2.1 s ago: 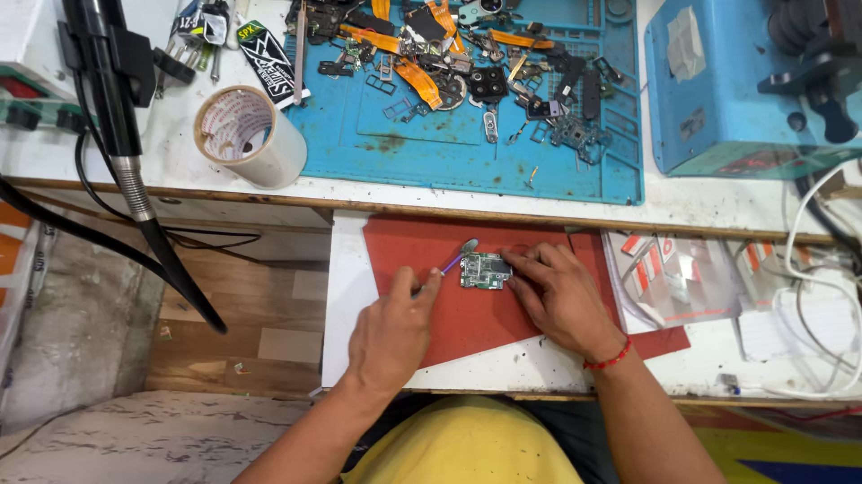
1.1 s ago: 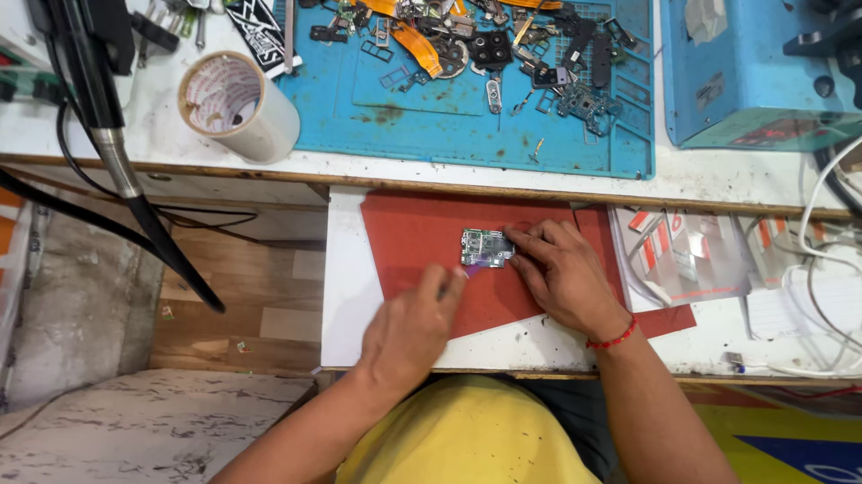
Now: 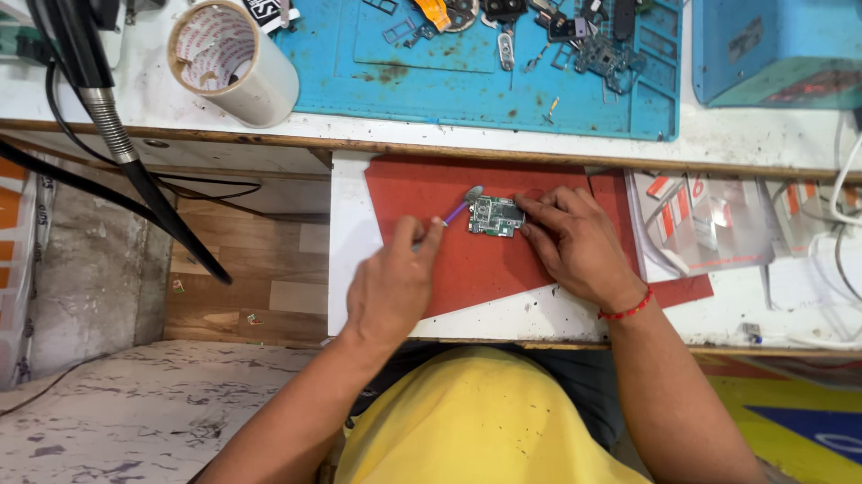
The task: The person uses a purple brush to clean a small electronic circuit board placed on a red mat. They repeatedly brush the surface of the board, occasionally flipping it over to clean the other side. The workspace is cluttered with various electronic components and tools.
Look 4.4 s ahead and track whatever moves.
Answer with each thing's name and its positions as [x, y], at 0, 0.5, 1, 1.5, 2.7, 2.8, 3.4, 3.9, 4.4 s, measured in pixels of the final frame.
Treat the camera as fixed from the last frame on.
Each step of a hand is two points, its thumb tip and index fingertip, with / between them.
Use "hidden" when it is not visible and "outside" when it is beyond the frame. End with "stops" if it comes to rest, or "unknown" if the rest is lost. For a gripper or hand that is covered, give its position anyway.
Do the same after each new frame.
purple toothbrush: [448, 218] [455, 236] [442, 220] [459, 219] [478, 217] [482, 244] [459, 225] [463, 226] [469, 220]
left hand: [426, 258]/[442, 227] [432, 274]/[450, 243] [415, 262]/[435, 230] [448, 262]/[451, 237] [463, 261]/[459, 239] [465, 276]/[462, 248] [431, 267]/[444, 232] [448, 259]/[453, 240] [452, 255]/[465, 257]
right hand: [526, 229]/[518, 198] [525, 234]/[515, 201] [526, 236]/[516, 205] [515, 243]/[517, 204] [520, 233]/[520, 206] [517, 229]/[517, 202] [524, 229]/[523, 200] [524, 229]/[524, 199] [526, 246]/[523, 224]

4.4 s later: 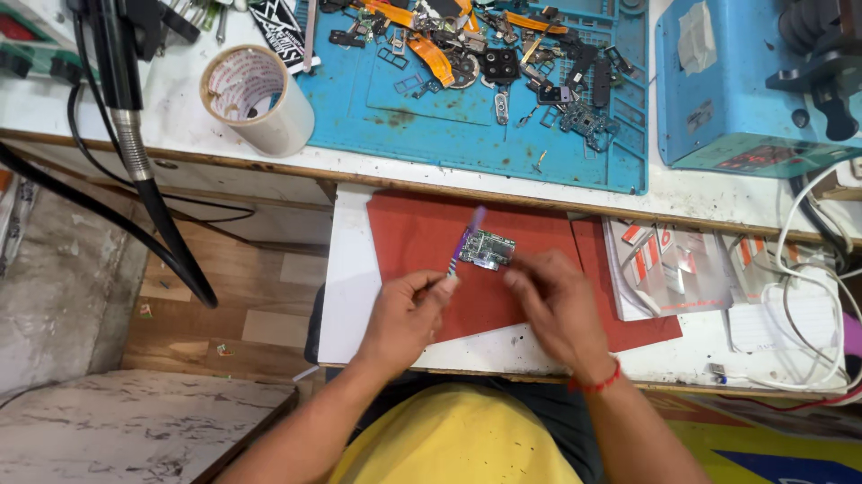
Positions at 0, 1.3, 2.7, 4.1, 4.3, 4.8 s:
purple toothbrush: [461, 250] [471, 256] [478, 252] [475, 243] [474, 268] [485, 232]
small green circuit board: [488, 250] [472, 249] stops
left hand: [444, 281]/[454, 284] [463, 270]/[443, 239] [457, 278]/[439, 236] stops
right hand: [511, 278]/[509, 257] [502, 313]/[477, 257] [514, 301]/[482, 248] [510, 286]/[486, 244] [510, 318]/[479, 266] [524, 278]/[494, 232]

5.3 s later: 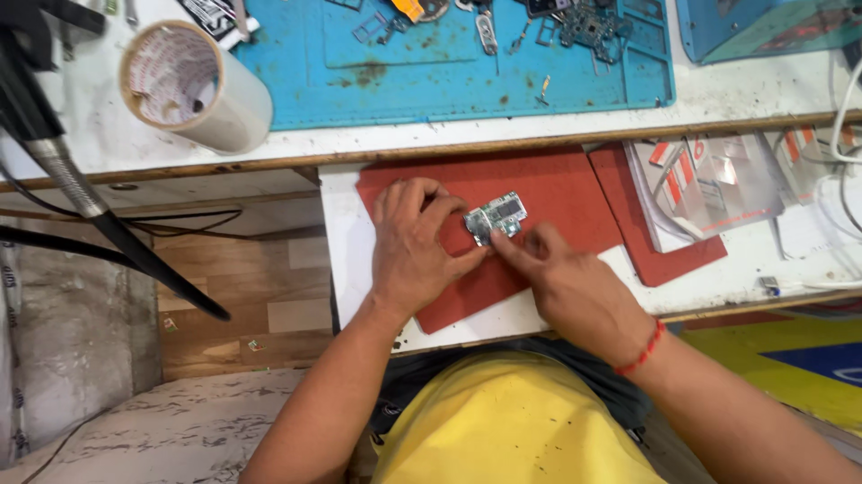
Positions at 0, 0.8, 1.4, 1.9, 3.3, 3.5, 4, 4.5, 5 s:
purple toothbrush: [490, 233] [498, 242] [531, 203] [495, 199] [489, 204] [505, 185] [509, 204] [514, 225] [517, 241]
small green circuit board: [494, 218] [493, 222] [505, 212] [502, 199] [488, 216] [492, 221] [503, 230] stops
left hand: [487, 251]/[461, 210] [484, 255]/[459, 205] [488, 240]/[472, 199] [479, 223]/[462, 191] [454, 209]/[448, 209] [482, 247]/[451, 212] [491, 261]/[464, 219] stops
right hand: [548, 272]/[496, 231] [544, 286]/[498, 238] [555, 265]/[522, 218] [527, 228]/[505, 198] [522, 224]/[516, 179] [535, 236]/[512, 194] [552, 260]/[521, 215] [561, 273]/[528, 213] [554, 282]/[524, 233]

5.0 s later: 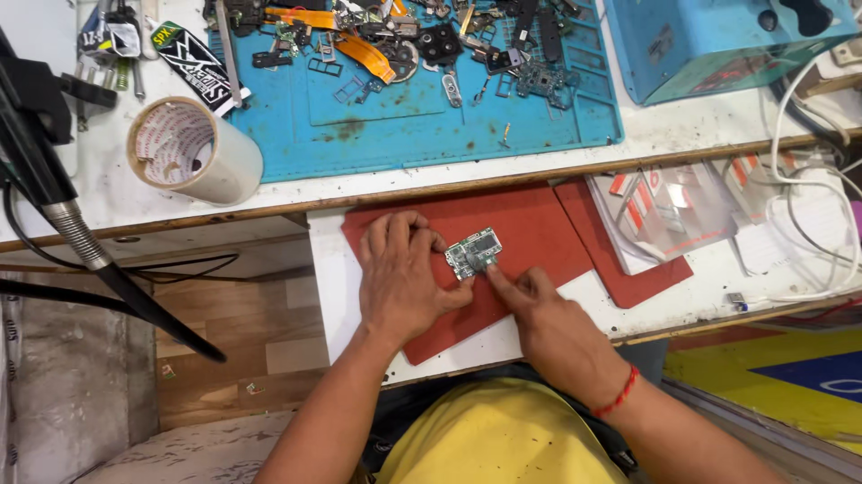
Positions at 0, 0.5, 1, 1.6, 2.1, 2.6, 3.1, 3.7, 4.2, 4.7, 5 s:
purple toothbrush: [485, 266] [484, 248] [478, 235] [469, 255] [471, 271] [477, 253] [485, 261] [479, 260] [460, 262] [473, 274] [494, 238]
left hand: [466, 285]/[437, 250] [465, 284]/[433, 247] [461, 279]/[437, 240] [464, 278]/[442, 238] [462, 290]/[439, 247] [463, 284]/[438, 251] [465, 281]/[435, 245] [464, 286]/[439, 252] [461, 287]/[438, 247] [469, 291]/[440, 251] [469, 289]/[439, 270]
right hand: [522, 301]/[491, 258] [525, 298]/[485, 254] [519, 280]/[484, 236] [518, 295]/[472, 251] [525, 318]/[472, 267] [526, 301]/[485, 251] [530, 301]/[493, 255] [526, 306]/[485, 260] [509, 304]/[469, 262] [526, 306]/[475, 269] [532, 277]/[502, 237]

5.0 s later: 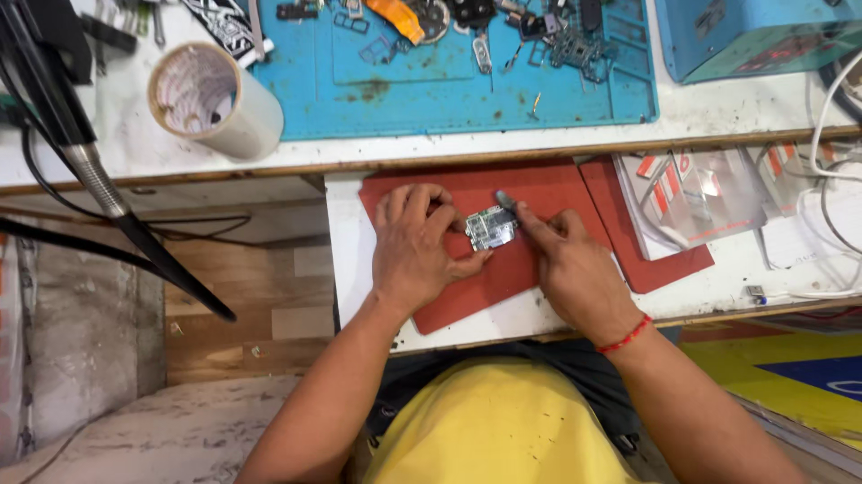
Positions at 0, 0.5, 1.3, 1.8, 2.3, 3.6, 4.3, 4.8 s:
purple toothbrush: [513, 206] [496, 229] [496, 206] [505, 210] [514, 224] [494, 243] [499, 241] [517, 214]
left hand: [483, 256]/[454, 234] [476, 259]/[440, 247] [480, 254]/[445, 242] [482, 258]/[453, 229] [482, 255]/[460, 216] [482, 261]/[453, 211] [482, 258]/[455, 228] [485, 254]/[459, 222]
right hand: [548, 248]/[522, 206] [540, 272]/[506, 233] [540, 246]/[507, 207] [545, 259]/[515, 215] [548, 272]/[515, 218] [538, 281]/[498, 238] [548, 286]/[505, 243] [549, 266]/[524, 215]

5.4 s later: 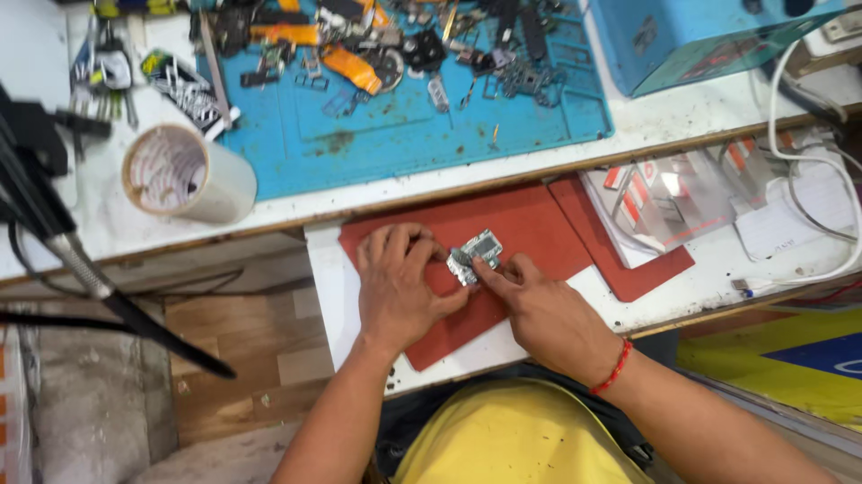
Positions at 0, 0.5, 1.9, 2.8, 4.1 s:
right hand: [521, 301]/[480, 258] [520, 290]/[484, 249] [519, 299]/[480, 264] [515, 311]/[470, 274] [515, 289]/[477, 251]

